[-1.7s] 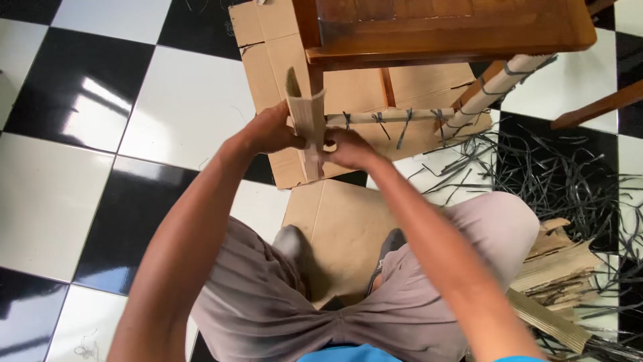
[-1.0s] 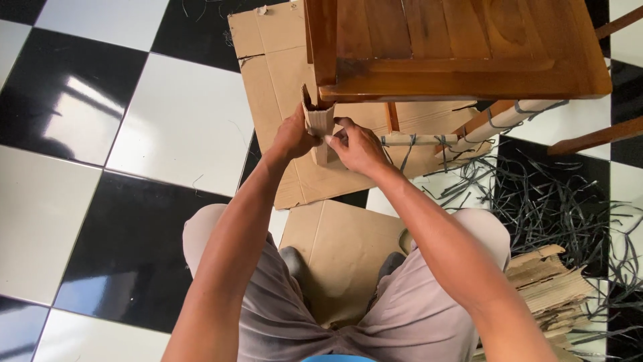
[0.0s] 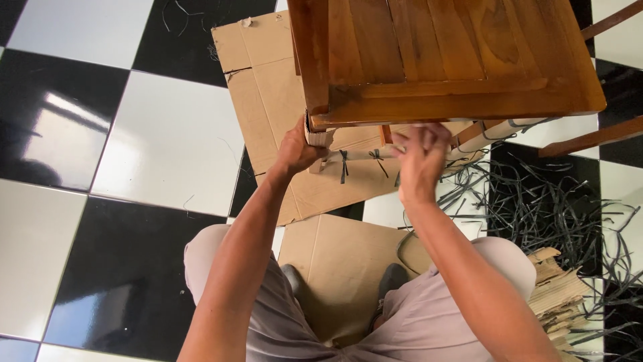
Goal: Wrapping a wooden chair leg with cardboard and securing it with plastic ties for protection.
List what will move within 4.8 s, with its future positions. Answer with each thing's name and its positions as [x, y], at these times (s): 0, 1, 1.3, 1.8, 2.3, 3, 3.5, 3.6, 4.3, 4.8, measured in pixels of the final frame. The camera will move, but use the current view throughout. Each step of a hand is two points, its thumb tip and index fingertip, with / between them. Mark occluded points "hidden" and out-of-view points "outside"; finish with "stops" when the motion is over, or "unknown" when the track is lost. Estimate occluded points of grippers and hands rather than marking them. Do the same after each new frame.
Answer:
folded corrugated cardboard strip: [318, 139] [323, 131] [332, 132] [365, 158] [369, 162] [381, 169] [372, 162] [373, 162] [379, 165] [379, 165]
wooden chair: [442, 68] [428, 60] [408, 59] [405, 69] [395, 78] stops
black plastic tie: hidden hidden hidden hidden hidden [407, 227] [418, 196] [415, 204] [394, 203] [363, 229]
large flat cardboard sheet: [327, 116] [322, 110] [319, 113] [323, 128] stops
left hand: [332, 151]/[319, 123] [331, 144]/[326, 108] [343, 143]/[332, 113] [382, 164]/[361, 143] [388, 169]/[370, 139] [386, 183]/[368, 146] [381, 176]/[364, 141] [384, 176]/[362, 137] [387, 209]/[390, 202] [366, 198]/[368, 196]
right hand: [420, 121]/[428, 120] [461, 84]/[453, 75] [471, 73]/[453, 65] [516, 77]/[474, 73] [483, 121]/[444, 129] [414, 196]/[419, 188] [412, 200]/[412, 194] [406, 207]/[407, 197] [403, 199]/[400, 192] [383, 209]/[392, 191]

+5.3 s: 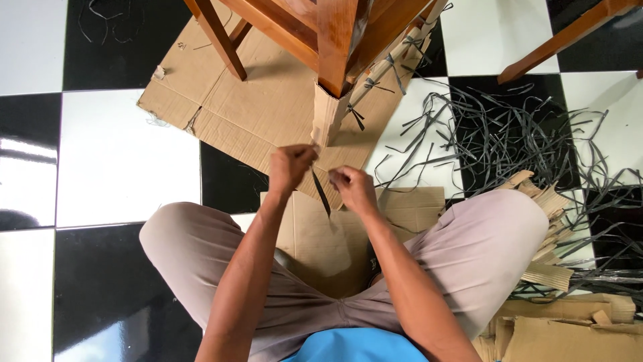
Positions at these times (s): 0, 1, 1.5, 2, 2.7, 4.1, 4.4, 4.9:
black plastic tie: [318, 185] [313, 152] [329, 123] [398, 80] [340, 103] [303, 107] [303, 111] [322, 113]
left hand: [314, 153]/[316, 155] [304, 128]/[311, 127] [307, 108]/[302, 103] [339, 118]/[308, 87] [333, 121]/[314, 91] [311, 95]/[307, 92] [311, 101]/[309, 106] [311, 110]/[310, 116]
right hand: [330, 175]/[327, 177] [327, 167]/[321, 159] [349, 145]/[350, 156] [406, 90]/[401, 93] [326, 117]/[337, 112] [315, 98]/[335, 91] [322, 109]/[342, 101] [340, 113]/[337, 97]

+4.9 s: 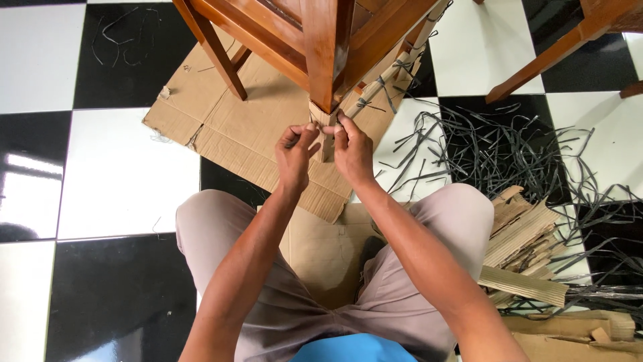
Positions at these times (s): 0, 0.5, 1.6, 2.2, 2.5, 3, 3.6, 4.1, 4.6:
left hand: [312, 124]/[310, 130] [320, 138]/[319, 139] [333, 146]/[329, 145] [322, 148]/[322, 144] [318, 136]/[318, 134] [301, 122]/[321, 128] [319, 131]/[321, 131] [324, 140]/[321, 125] [318, 139]/[317, 138]
right hand: [338, 127]/[336, 112] [326, 153]/[324, 144] [330, 140]/[328, 134] [329, 141]/[323, 136] [328, 141]/[324, 135] [328, 135]/[327, 134] [326, 134]/[328, 133] [328, 135]/[325, 131] [335, 135]/[333, 132]

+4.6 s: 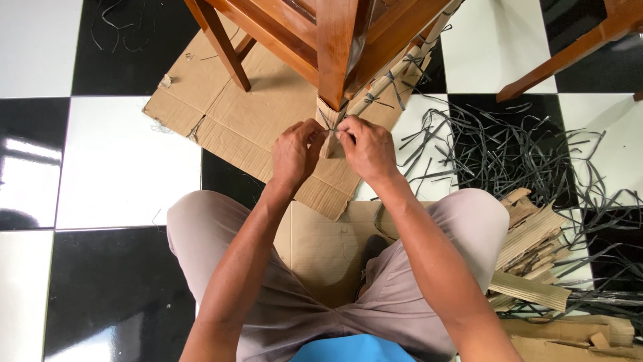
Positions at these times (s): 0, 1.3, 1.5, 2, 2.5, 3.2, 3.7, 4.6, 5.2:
left hand: [323, 138]/[322, 136] [328, 144]/[330, 140] [327, 144]/[328, 141] [301, 111]/[322, 122] [328, 130]/[329, 132] [329, 132]/[330, 131] [327, 133]/[325, 123] [326, 119]/[324, 118] [329, 122]/[331, 116]
right hand: [341, 135]/[339, 131] [337, 133]/[335, 128] [336, 135]/[329, 127] [336, 131]/[330, 127] [335, 135]/[332, 129] [338, 133]/[332, 124] [333, 134]/[329, 127] [334, 144]/[333, 145] [334, 149]/[329, 147]

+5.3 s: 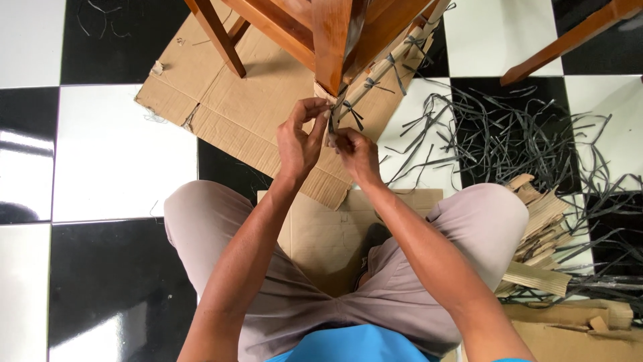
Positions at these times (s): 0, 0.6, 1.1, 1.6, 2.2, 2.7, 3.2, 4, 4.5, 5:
black plastic tie: hidden [381, 158] [369, 166] [382, 116] [348, 98] [339, 110] [328, 125] [331, 144] [328, 142] [326, 133]
left hand: [328, 113]/[326, 103] [330, 139]/[332, 134] [334, 166]/[336, 160] [317, 119]/[318, 115] [311, 111]/[323, 87] [310, 115]/[309, 113] [319, 123]/[317, 123] [331, 132]/[329, 135] [332, 135]/[330, 134] [334, 145]/[331, 138]
right hand: [335, 140]/[329, 136] [373, 173]/[372, 176] [372, 182]/[371, 186] [376, 119]/[374, 109] [345, 95]/[347, 91] [349, 104]/[350, 106] [341, 132]/[339, 131] [330, 150]/[328, 151] [336, 143]/[338, 145] [326, 133]/[329, 129]

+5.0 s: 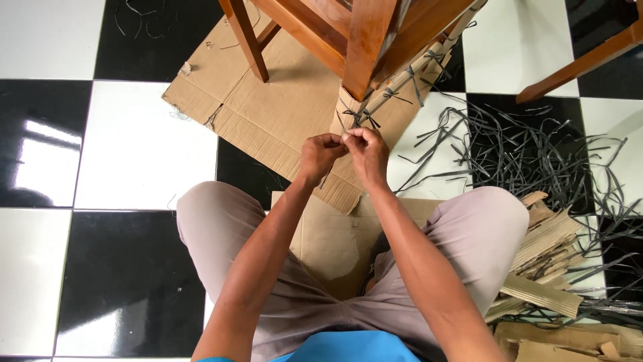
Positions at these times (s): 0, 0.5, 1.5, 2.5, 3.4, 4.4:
black plastic tie: [344, 137] [343, 134] [342, 124] [345, 132] stops
left hand: [350, 149]/[348, 142] [338, 139]/[338, 138] [338, 128]/[340, 131] [340, 143]/[336, 144] [334, 131]/[332, 136] [339, 136]/[337, 140]
right hand: [344, 137]/[347, 133] [349, 140]/[343, 131] [345, 132]/[348, 130] [352, 136]/[350, 132] [359, 132]/[354, 134] [345, 135]/[341, 132]

